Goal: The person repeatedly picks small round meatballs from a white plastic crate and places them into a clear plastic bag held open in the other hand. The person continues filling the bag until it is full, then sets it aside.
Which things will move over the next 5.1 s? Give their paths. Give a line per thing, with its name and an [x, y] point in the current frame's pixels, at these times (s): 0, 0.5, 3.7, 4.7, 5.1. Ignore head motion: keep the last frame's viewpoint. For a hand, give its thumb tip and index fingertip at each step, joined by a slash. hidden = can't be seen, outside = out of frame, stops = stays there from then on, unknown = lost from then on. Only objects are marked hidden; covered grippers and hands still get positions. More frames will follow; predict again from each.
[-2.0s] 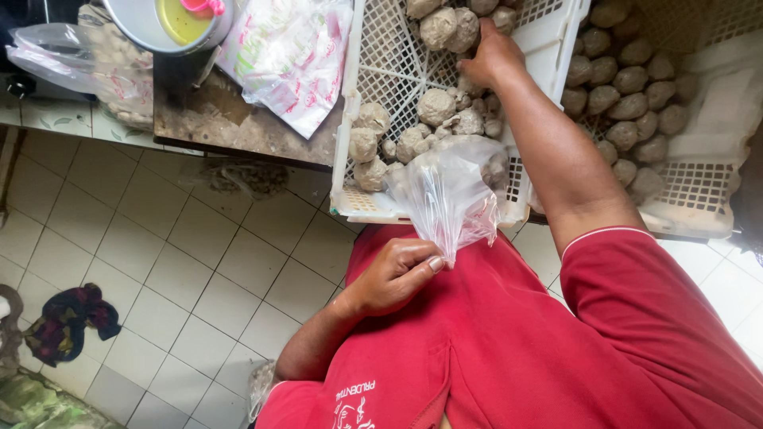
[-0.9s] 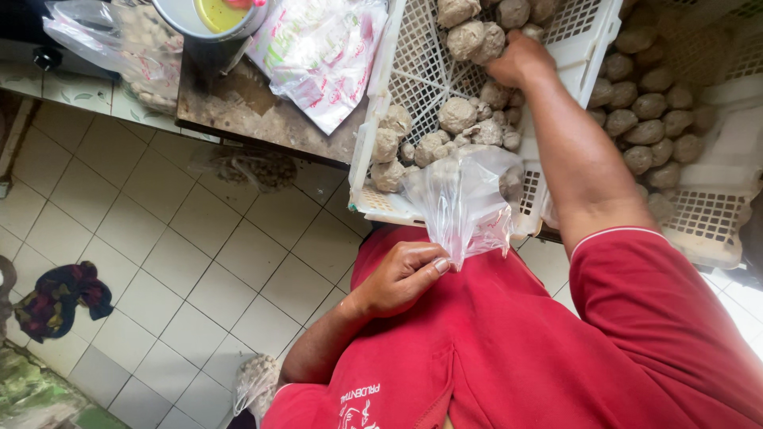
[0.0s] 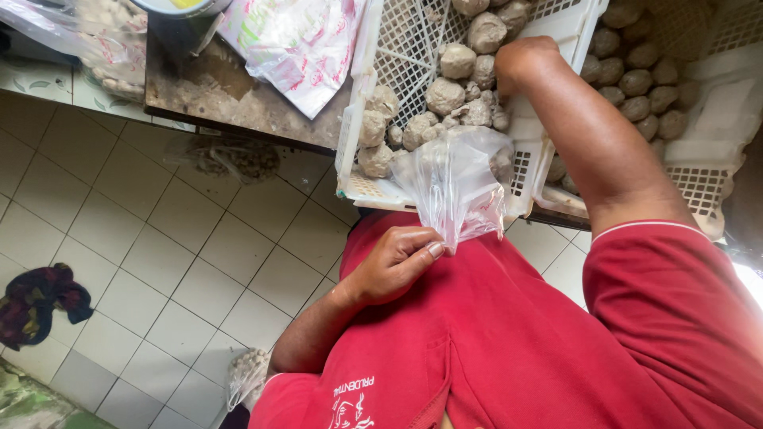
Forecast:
clear plastic bag: [457, 184] [454, 184] hidden [436, 96] [436, 91]
handful of small meatballs: hidden hidden [547, 152] [605, 95] [577, 111]
right hand: [508, 94]/[516, 82] [509, 105]/[508, 95] [548, 142]/[538, 144] [591, 94]/[588, 74] [462, 190]/[448, 182]

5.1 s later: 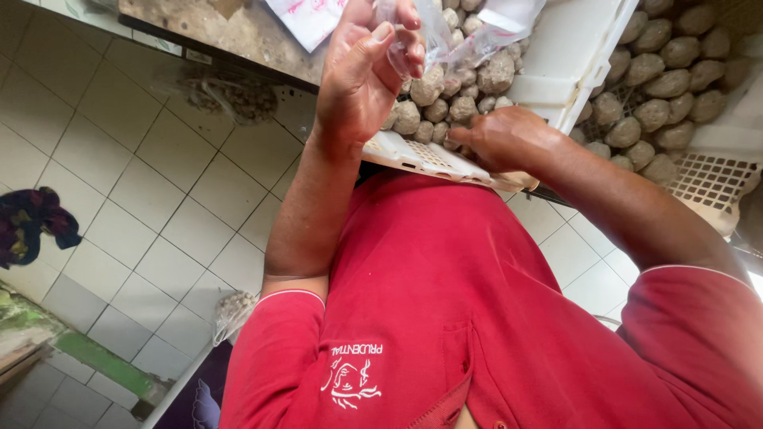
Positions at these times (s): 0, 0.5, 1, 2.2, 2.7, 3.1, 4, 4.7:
clear plastic bag: [467, 26] [458, 22] [466, 15] [471, 24] outside outside [504, 8] outside
handful of small meatballs: [617, 70] [572, 92] [524, 115] hidden hidden hidden hidden hidden
handful of small meatballs: hidden hidden hidden hidden hidden hidden [537, 113] [478, 5]
left hand: [381, 29]/outside [380, 34]/outside [377, 36]/outside [380, 44]/outside [385, 48]/outside [388, 53]/outside [389, 50]/outside [378, 52]/outside
right hand: [473, 152]/[458, 141] [473, 164]/[454, 147] [578, 81]/[511, 69] [492, 137]/[488, 114] [489, 161]/[484, 147] [500, 159]/[494, 162] [581, 103]/[548, 68] outside

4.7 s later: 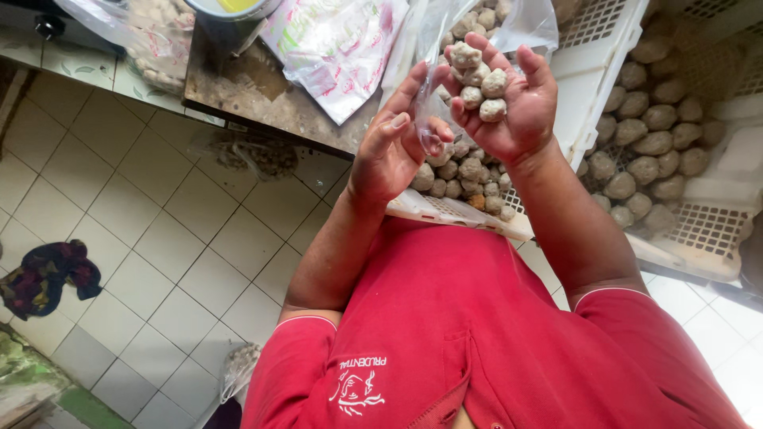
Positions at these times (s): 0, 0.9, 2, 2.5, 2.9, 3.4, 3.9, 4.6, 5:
clear plastic bag: [489, 30] [485, 105] [487, 93] [473, 101] [475, 97] [478, 94] [481, 81] [485, 74] [491, 75]
handful of small meatballs: hidden hidden hidden hidden hidden hidden hidden [493, 161] [544, 158]
left hand: [400, 118]/[426, 63] [405, 119]/[431, 70] [402, 108]/[426, 62] [402, 103]/[429, 62] [403, 102]/[429, 62] [401, 103]/[431, 63] [395, 80]/[426, 40] [390, 88]/[423, 36] [400, 92]/[427, 40]
right hand: [529, 46]/[474, 34] [513, 198]/[505, 181] [514, 210]/[509, 180] [525, 176]/[507, 172] [517, 212]/[507, 205] [509, 203]/[501, 198] [406, 148]/[396, 127] [511, 135]/[476, 128] [559, 133]/[552, 135]

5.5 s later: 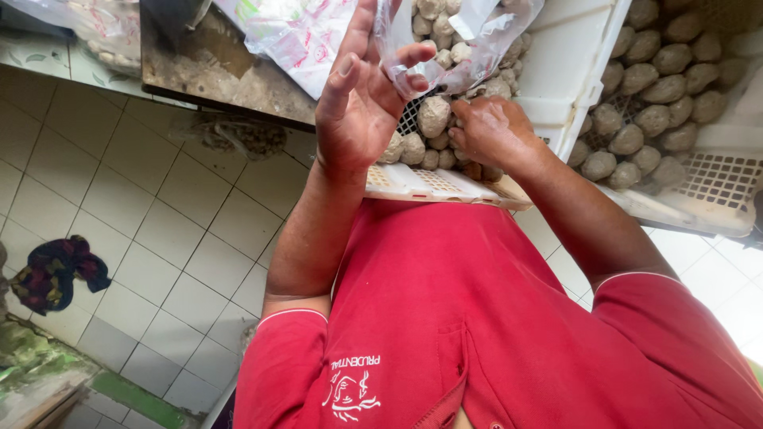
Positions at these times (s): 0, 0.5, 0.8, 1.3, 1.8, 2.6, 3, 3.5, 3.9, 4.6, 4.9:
clear plastic bag: [459, 38] [446, 48] [454, 39] [456, 47] [461, 55] [467, 37] [454, 29] outside [436, 51] [431, 58] [436, 33]
handful of small meatballs: [508, 128] [486, 133] [474, 135] [528, 120] hidden hidden [503, 127] [462, 49] hidden hidden hidden
large oval meatball: [434, 116] [434, 116] [434, 116] [434, 116] [434, 116] [434, 116] [434, 116] [434, 116] [434, 116] [471, 93] [492, 81]
left hand: [348, 63]/outside [344, 63]/[380, 7] [349, 66]/[381, 1] [361, 68]/[396, 6] [360, 65]/[395, 9] [356, 64]/[389, 1] [353, 72]/[385, 2] [348, 77]/[386, 8] [317, 76]/[357, 14] [322, 72]/[364, 16] [301, 65]/outside
right hand: [455, 134]/[461, 116] [464, 150]/[454, 133] [475, 140]/[467, 127] [524, 104]/[522, 95] [479, 161]/[486, 162] [501, 162]/[506, 158] [501, 137]/[478, 131] outside unknown

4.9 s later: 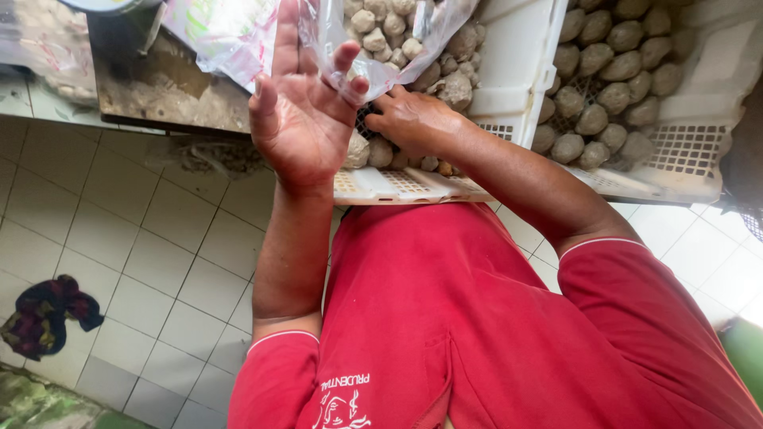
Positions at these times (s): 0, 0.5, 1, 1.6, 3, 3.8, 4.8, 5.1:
clear plastic bag: [391, 38] [396, 7] outside outside [380, 39] outside [396, 41] [391, 47]
large oval meatball: [452, 79] [491, 50] [559, 19] outside outside stops
large rough meatball: [454, 91] [454, 91] [454, 91] [454, 91] hidden [642, 6] [616, 5] [616, 5]
left hand: [256, 83]/[293, 11] [247, 91]/[286, 13] [247, 86]/[279, 7] [256, 76]/[290, 5] [255, 78]/[297, 10] [267, 71]/[306, 1] [275, 73]/[319, 14] [277, 74]/[323, 16]
right hand: [397, 138]/[375, 127] [504, 70]/[487, 26] outside [594, 3]/outside [448, 116]/[447, 67] [615, 26]/outside [414, 128]/[413, 91] [401, 121]/[405, 83]

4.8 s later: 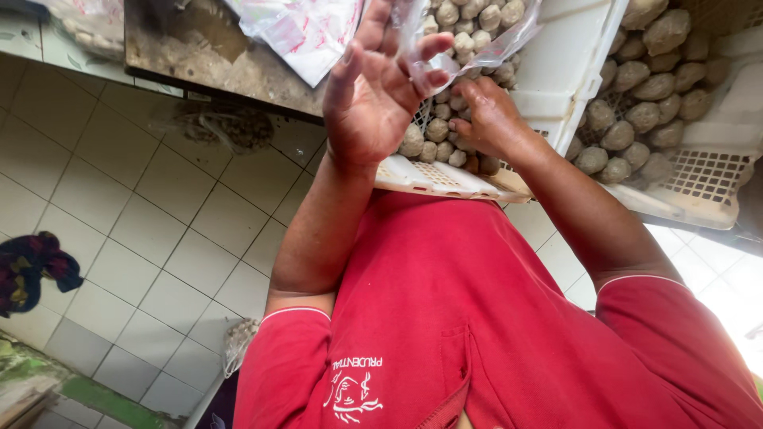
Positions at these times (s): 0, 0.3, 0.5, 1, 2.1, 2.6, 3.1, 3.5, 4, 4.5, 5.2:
clear plastic bag: [471, 33] [466, 38] [459, 45] [477, 18] [487, 13] [492, 3] outside outside [473, 5] [473, 15] [466, 36]
handful of small meatballs: hidden hidden hidden hidden hidden [505, 121] [566, 80] outside hidden hidden hidden
left hand: [346, 50]/outside [348, 51]/outside [341, 53]/outside [339, 47]/outside [348, 44]/outside [358, 44]/outside [365, 52]/outside [356, 63]/outside [341, 61]/outside [344, 55]/outside [348, 51]/outside
right hand: [452, 125]/[457, 88] [440, 116]/[449, 79] [426, 121]/[444, 73] [425, 127]/[440, 72] [437, 125]/[400, 117] [524, 97]/[496, 96] [623, 38]/[569, 46] outside [562, 6]/outside [488, 82]/[503, 45] [478, 134]/[476, 126]

